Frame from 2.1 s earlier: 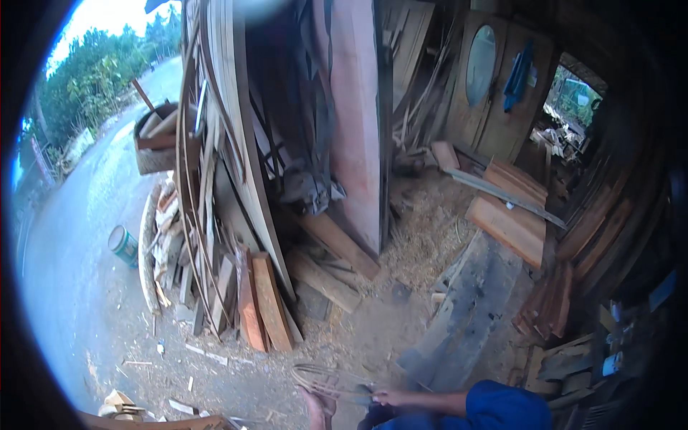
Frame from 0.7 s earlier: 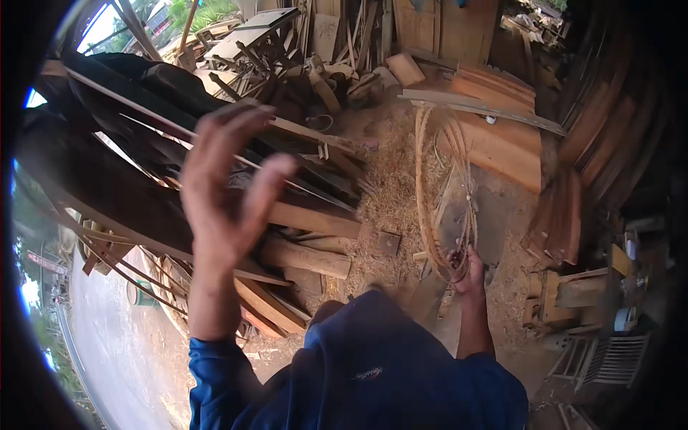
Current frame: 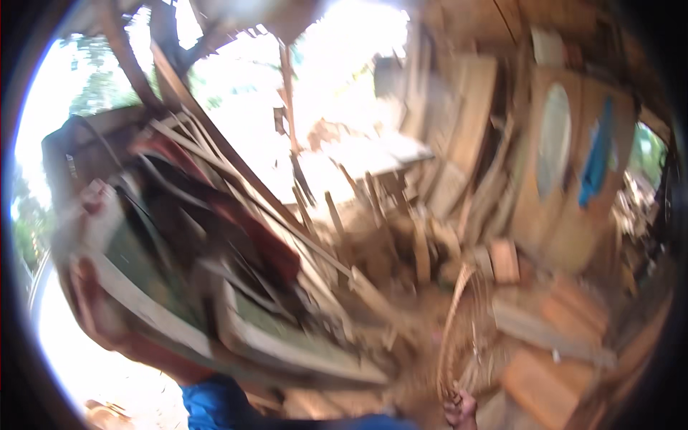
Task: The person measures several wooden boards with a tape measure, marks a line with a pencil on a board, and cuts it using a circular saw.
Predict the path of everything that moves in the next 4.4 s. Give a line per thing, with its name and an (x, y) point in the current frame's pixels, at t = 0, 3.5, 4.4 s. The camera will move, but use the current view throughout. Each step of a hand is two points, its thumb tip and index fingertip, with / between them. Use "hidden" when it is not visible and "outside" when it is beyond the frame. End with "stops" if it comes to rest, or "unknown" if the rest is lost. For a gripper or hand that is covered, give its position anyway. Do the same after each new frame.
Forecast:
right hand: (464, 387)/(454, 384) outside (412, 363)/(408, 358)

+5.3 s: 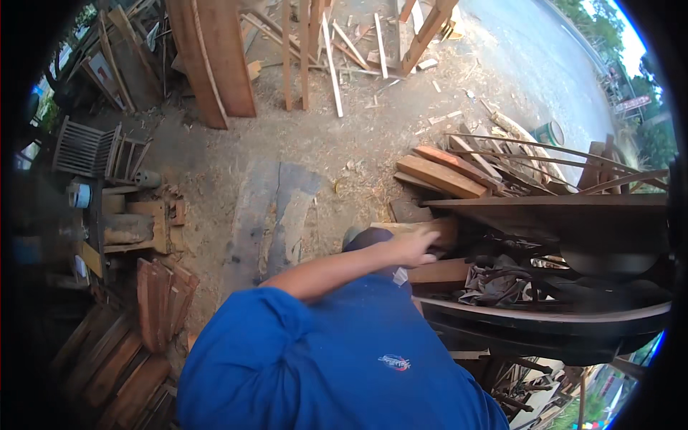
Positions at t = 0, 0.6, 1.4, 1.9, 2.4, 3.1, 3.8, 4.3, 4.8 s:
left hand: (431, 261)/(436, 233) (292, 224)/(288, 231) (291, 173)/(292, 186) (246, 166)/(254, 172) (195, 188)/(202, 193) (228, 302)/(235, 302) (212, 373)/(215, 368) (245, 396)/(249, 388) outside/(271, 428)
right hand: (396, 304)/(398, 303) (383, 173)/(384, 174) (330, 84)/(329, 85) (236, 100)/(236, 101) (189, 142)/(189, 146) (157, 288)/(160, 287) (173, 364)/(176, 365) (192, 399)/(196, 403) (214, 427)/(214, 422)

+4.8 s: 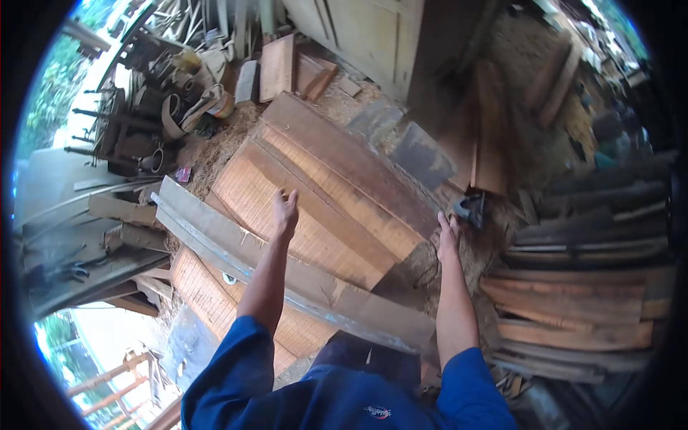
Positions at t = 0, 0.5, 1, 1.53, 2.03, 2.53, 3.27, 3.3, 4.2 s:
long grey plywood straightedge guide: (285, 279) (285, 279) (285, 279) (308, 275) (368, 199) (348, 185) stops
reddish board with bark edge: (349, 163) (356, 167) (366, 175) stops
left hand: (300, 192)/(291, 191) (340, 163)/(326, 162) (266, 244)/(247, 245) (256, 254)/(258, 264) (314, 149)/(304, 169) (314, 159)/(311, 173) stops
right hand: (442, 217)/(445, 217) (438, 224)/(440, 216) (411, 284)/(417, 271) (405, 308)/(414, 301) (440, 245)/(445, 225) stops

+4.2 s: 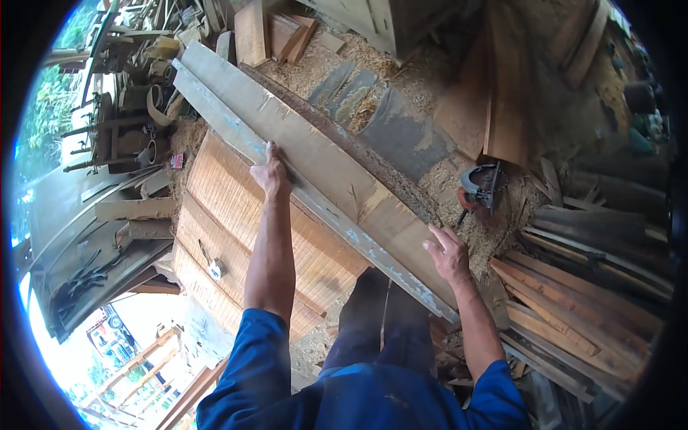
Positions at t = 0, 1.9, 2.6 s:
long grey plywood straightedge guide: (314, 172) (304, 169) (329, 217)
left hand: (272, 142)/(271, 154) (327, 175)/(287, 133) (312, 171)/(276, 124)
right hand: (428, 243)/(432, 226) (312, 132)/(320, 108) (454, 205)/(457, 201)

